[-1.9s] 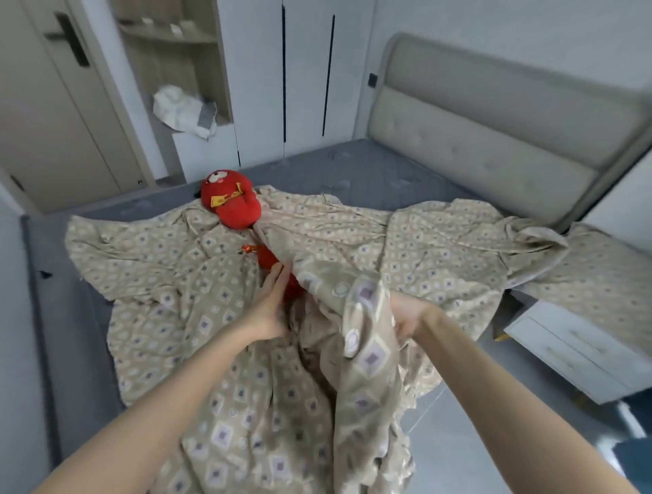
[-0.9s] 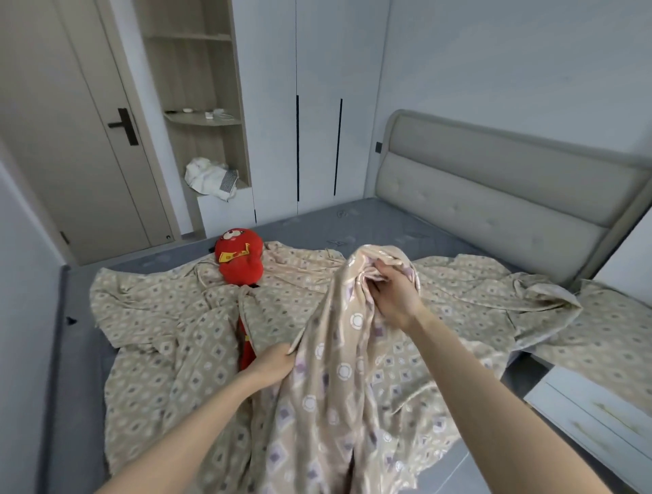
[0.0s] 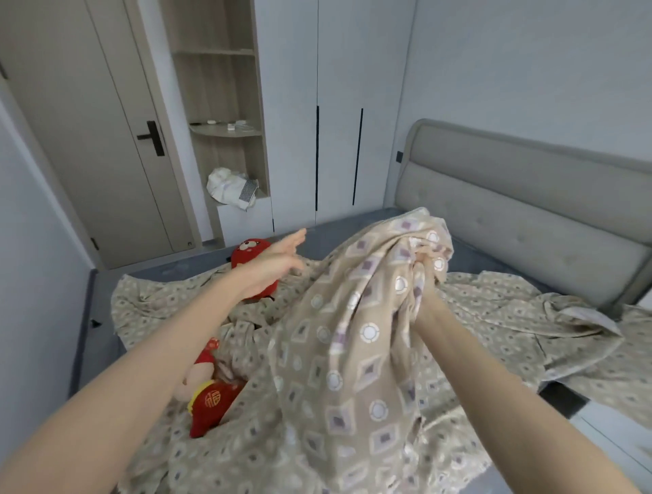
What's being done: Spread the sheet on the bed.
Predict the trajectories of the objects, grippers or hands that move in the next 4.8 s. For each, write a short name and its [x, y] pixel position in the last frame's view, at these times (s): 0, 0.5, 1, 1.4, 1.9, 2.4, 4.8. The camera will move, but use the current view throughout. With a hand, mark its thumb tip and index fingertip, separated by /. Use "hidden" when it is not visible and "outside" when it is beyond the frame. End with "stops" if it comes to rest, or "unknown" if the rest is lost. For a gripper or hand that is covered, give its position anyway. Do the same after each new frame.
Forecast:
beige patterned duvet cover: [354, 356] [363, 328] [344, 353] [305, 370] [350, 329] [445, 317] outside
left hand: [308, 271]/[309, 230] [332, 334]/[317, 271] [315, 343]/[318, 352] [319, 285]/[318, 287] [429, 217]/[438, 207] [376, 347]/[359, 275] outside

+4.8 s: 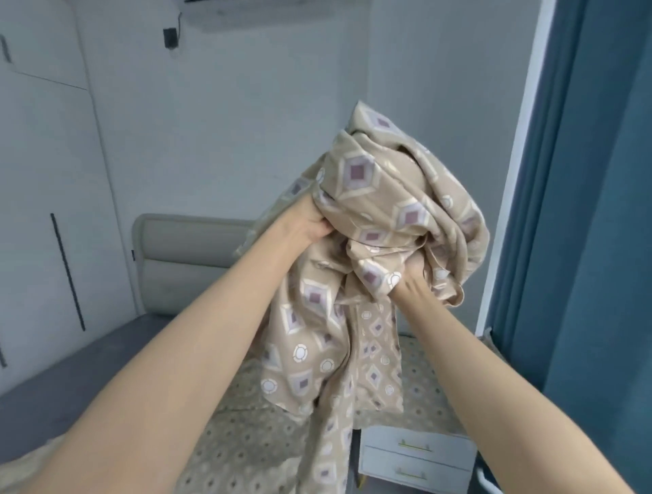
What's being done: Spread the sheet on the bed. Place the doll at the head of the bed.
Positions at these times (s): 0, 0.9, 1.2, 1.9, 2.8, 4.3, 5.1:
beige patterned duvet cover: [362, 244] [434, 287] [442, 292] [438, 340] [437, 331] hidden hidden

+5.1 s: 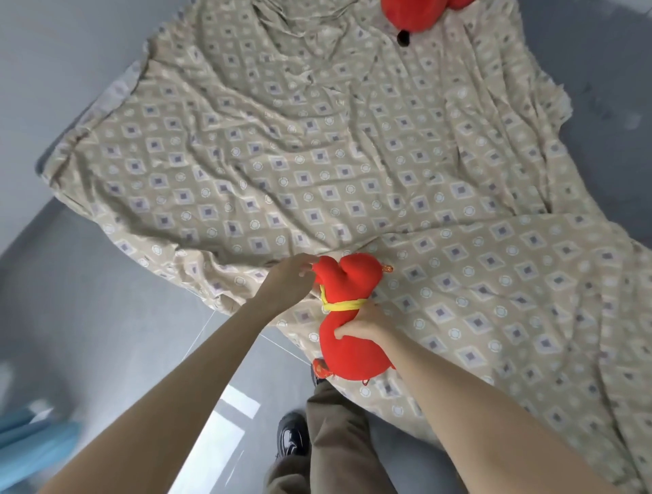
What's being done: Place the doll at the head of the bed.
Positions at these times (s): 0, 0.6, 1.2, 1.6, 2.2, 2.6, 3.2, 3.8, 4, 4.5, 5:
small red plush dog with cream face: [348, 316] [380, 245] outside hidden hidden outside outside outside outside stops
left hand: [308, 273]/[322, 259] [298, 240]/[312, 255] unknown
right hand: [331, 339]/[350, 319] [367, 295]/[407, 244] unknown

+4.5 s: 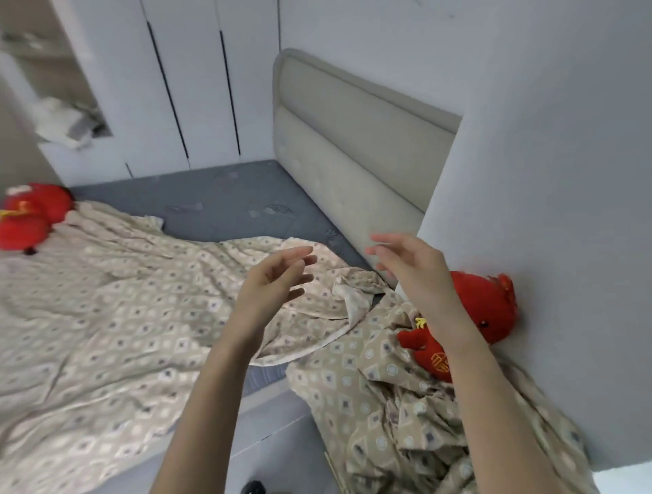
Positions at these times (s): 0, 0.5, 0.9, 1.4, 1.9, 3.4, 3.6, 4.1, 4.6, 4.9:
left hand: [300, 263]/[312, 249] outside outside unknown
right hand: [377, 246]/[370, 235] [75, 295]/[61, 286] outside outside unknown

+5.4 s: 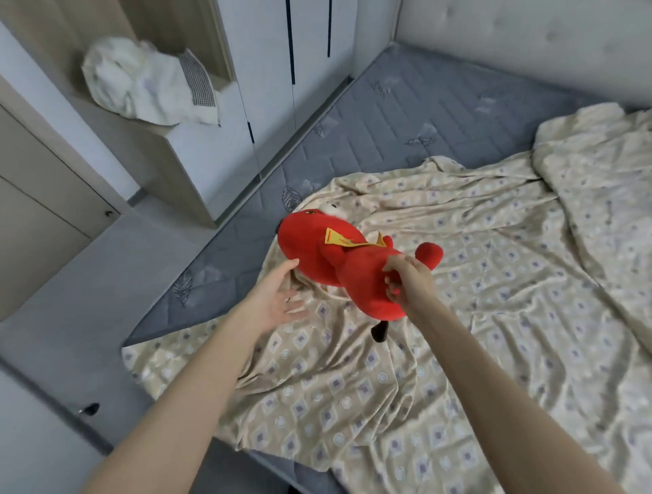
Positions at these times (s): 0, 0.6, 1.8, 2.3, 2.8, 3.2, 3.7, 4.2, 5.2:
large red plush dog with black ears: [348, 261] [397, 290] outside outside outside outside outside outside outside
left hand: [304, 263]/[300, 275] [431, 280]/[428, 289] outside outside unknown
right hand: [383, 271]/[394, 269] [507, 459]/[555, 452] outside outside unknown

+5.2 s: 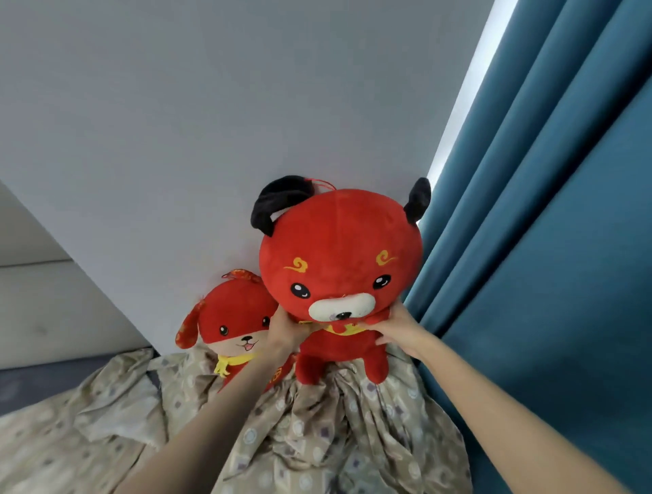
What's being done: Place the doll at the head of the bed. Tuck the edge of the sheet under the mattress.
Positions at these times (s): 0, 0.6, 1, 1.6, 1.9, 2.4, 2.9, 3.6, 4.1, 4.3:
large red plush dog with black ears: [341, 285] [343, 306] [351, 302] [390, 341] [375, 327] [363, 326] [386, 344] [393, 347] stops
left hand: [334, 323]/[303, 298] [320, 338]/[315, 334] [335, 327]/[314, 325] [339, 323]/[320, 278] [328, 309]/[327, 242] [309, 329]/[305, 271] [321, 305]/[315, 252] [237, 301]/[217, 263] outside outside
right hand: [353, 326]/[365, 296] [363, 330]/[375, 313] [362, 338]/[375, 318] [401, 304]/[418, 249] [379, 298]/[377, 245] [359, 310]/[350, 267] [394, 290]/[392, 249] [322, 265]/[308, 230] [36, 449]/outside outside

